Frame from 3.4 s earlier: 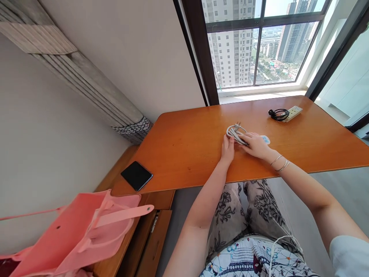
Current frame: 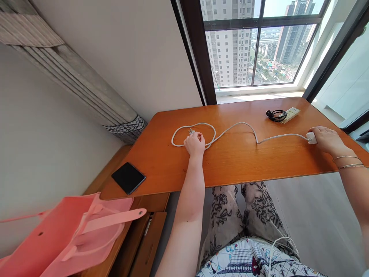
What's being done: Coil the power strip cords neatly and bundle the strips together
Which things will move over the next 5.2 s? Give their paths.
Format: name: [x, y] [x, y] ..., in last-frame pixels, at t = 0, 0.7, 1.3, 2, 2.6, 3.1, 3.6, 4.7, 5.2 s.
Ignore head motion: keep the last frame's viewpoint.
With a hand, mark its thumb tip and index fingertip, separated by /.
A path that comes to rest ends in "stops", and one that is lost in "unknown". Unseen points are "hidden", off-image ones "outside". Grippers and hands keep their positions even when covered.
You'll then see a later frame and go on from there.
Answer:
beige power strip with black cord: [290, 115] [291, 112] [280, 121] [247, 133] [249, 135] [250, 136] [245, 140] [258, 125] [268, 119]
left hand: [201, 137]/[203, 137] [213, 141]/[217, 137] [215, 138]/[218, 134] [226, 142]/[224, 127] [228, 147]/[234, 138] [227, 141]/[228, 135] [224, 138]/[222, 131] [208, 131]/[205, 132] [223, 135]/[232, 139]
right hand: [313, 139]/[307, 133] [280, 121]/[278, 113] [263, 121]/[259, 116] [237, 146]/[233, 140] [235, 144]/[235, 137] [233, 148]/[232, 139] [237, 153]/[234, 138] [253, 129]/[253, 118] [260, 124]/[269, 113]

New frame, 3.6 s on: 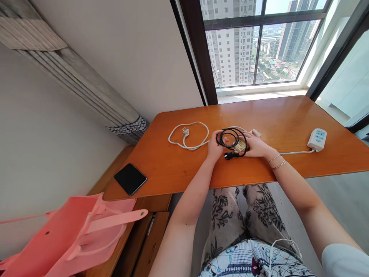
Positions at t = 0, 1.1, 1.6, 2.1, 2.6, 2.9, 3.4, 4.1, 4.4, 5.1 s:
white power strip with white cord: [317, 139] [317, 139] [317, 139] [317, 139] [317, 139] [317, 139] [317, 139] [321, 134] [321, 133] [274, 130]
beige power strip with black cord: [246, 142] [260, 125] [269, 120] [282, 115] [343, 124] [328, 143] [323, 147] [344, 147] [341, 152] [296, 143]
left hand: [225, 138]/[223, 131] [209, 131]/[206, 133] [224, 136]/[234, 139] [218, 151]/[221, 140] [162, 124]/[165, 122] [177, 138]/[179, 138] [182, 148]/[187, 147] [184, 149]/[185, 148] [178, 150]/[181, 139] [268, 154]/[263, 150]
right hand: [238, 154]/[235, 139] [254, 130]/[255, 118] [262, 125]/[271, 113] [274, 120]/[283, 107] [334, 124]/[340, 114] [326, 144]/[321, 135] [318, 151]/[312, 135] [308, 141]/[303, 140] [327, 125]/[322, 118] [283, 112]/[270, 105]

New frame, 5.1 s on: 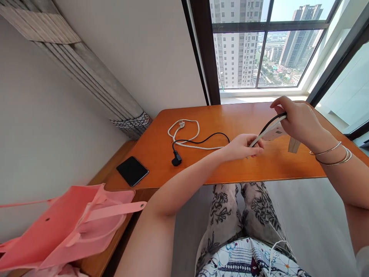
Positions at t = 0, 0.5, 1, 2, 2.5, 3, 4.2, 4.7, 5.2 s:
white power strip with white cord: [274, 131] [307, 120] [316, 130] [315, 136] [313, 137] [311, 136] [328, 140] [300, 147] [279, 144]
beige power strip with black cord: [295, 143] [327, 133] [338, 141] [335, 149] [331, 151] [329, 151] [351, 153] [326, 157] [295, 157]
left hand: [267, 152]/[263, 149] [228, 141]/[225, 142] [215, 133]/[207, 136] [190, 117]/[181, 100] unknown
right hand: [283, 114]/[272, 107] [324, 96]/[317, 87] [327, 105]/[320, 102] [326, 118]/[320, 116] [322, 115]/[317, 118] [321, 121]/[313, 120] [334, 117]/[330, 119] [314, 112]/[320, 121] [295, 109]/[298, 117]

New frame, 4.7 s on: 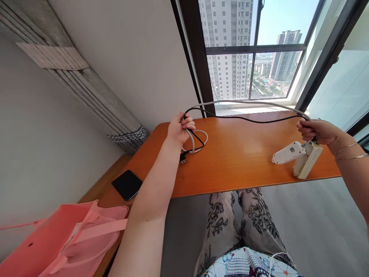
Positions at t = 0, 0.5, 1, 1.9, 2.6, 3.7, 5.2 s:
white power strip with white cord: [288, 153] [269, 151] [282, 146] [281, 154] [255, 165] [235, 165] [224, 175]
beige power strip with black cord: [308, 160] [283, 162] [298, 156] [299, 162] [276, 164] [257, 158] [240, 159]
left hand: [186, 110]/[185, 115] [200, 109]/[196, 112] [237, 139]/[229, 106] [207, 95]/[206, 103] [207, 35]/[203, 40] [246, 115]/[232, 79] [249, 131]/[245, 134]
right hand: [296, 122]/[301, 129] [278, 120]/[282, 127] [272, 120]/[278, 128] [278, 128]/[284, 136] [239, 101]/[244, 98] [234, 74]/[239, 98] [250, 75]/[255, 94]

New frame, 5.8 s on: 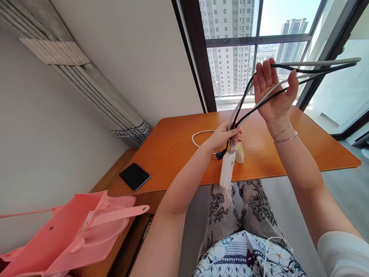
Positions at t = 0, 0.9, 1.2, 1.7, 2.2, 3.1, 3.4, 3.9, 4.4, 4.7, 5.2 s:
white power strip with white cord: [227, 169] [219, 166] [203, 159] [188, 155] [173, 155] [168, 156] [181, 151] [176, 165] [191, 172] [194, 173] [193, 160]
beige power strip with black cord: [239, 152] [234, 150] [223, 150] [211, 147] [198, 149] [187, 153] [191, 155] [186, 158] [188, 144] [180, 157] [176, 154]
left hand: [246, 128]/[239, 133] [243, 129]/[235, 131] [237, 128]/[228, 130] [223, 127]/[216, 126] [215, 131]/[210, 131] [205, 135]/[195, 133] [214, 137]/[206, 136] [211, 141]/[208, 141] [211, 147]/[211, 143] [212, 149]/[214, 142] [206, 146]/[210, 144]
right hand: [268, 63]/[262, 68] [322, 72]/[324, 43] [327, 97]/[319, 82] [298, 121]/[297, 109] [258, 134]/[255, 134] [255, 149]/[253, 151] [246, 141]/[249, 131] [235, 147]/[241, 133] [252, 147]/[249, 142] [263, 153]/[257, 141] [268, 153]/[266, 147]

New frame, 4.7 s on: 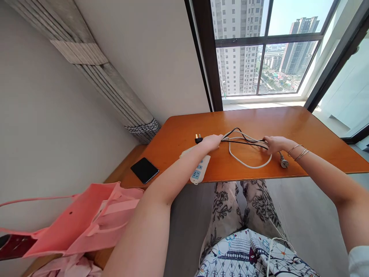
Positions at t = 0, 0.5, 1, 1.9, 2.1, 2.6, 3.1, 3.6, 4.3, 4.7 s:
white power strip with white cord: [199, 169] [199, 157] [199, 157] [198, 159] [197, 162] [196, 161] hidden hidden [209, 166] [206, 174]
beige power strip with black cord: [187, 153] [183, 150] [185, 150] [184, 150] [183, 150] [183, 150] [180, 149] [181, 150] [199, 151] [218, 158]
left hand: [218, 147]/[220, 140] [212, 144]/[216, 142] [212, 145]/[217, 143] [212, 148]/[215, 148] [211, 148]/[215, 147] [210, 146]/[215, 142] [207, 146]/[210, 133] [207, 146]/[210, 138] [227, 143]/[220, 140] [229, 135]/[218, 137]
right hand: [268, 153]/[263, 141] [274, 153]/[271, 147] [269, 149]/[272, 148] [278, 146]/[283, 146] [285, 140]/[287, 142] [277, 139]/[279, 144] [268, 145]/[270, 144] [263, 148]/[265, 145] [243, 150]/[252, 120] [253, 151]/[249, 139]

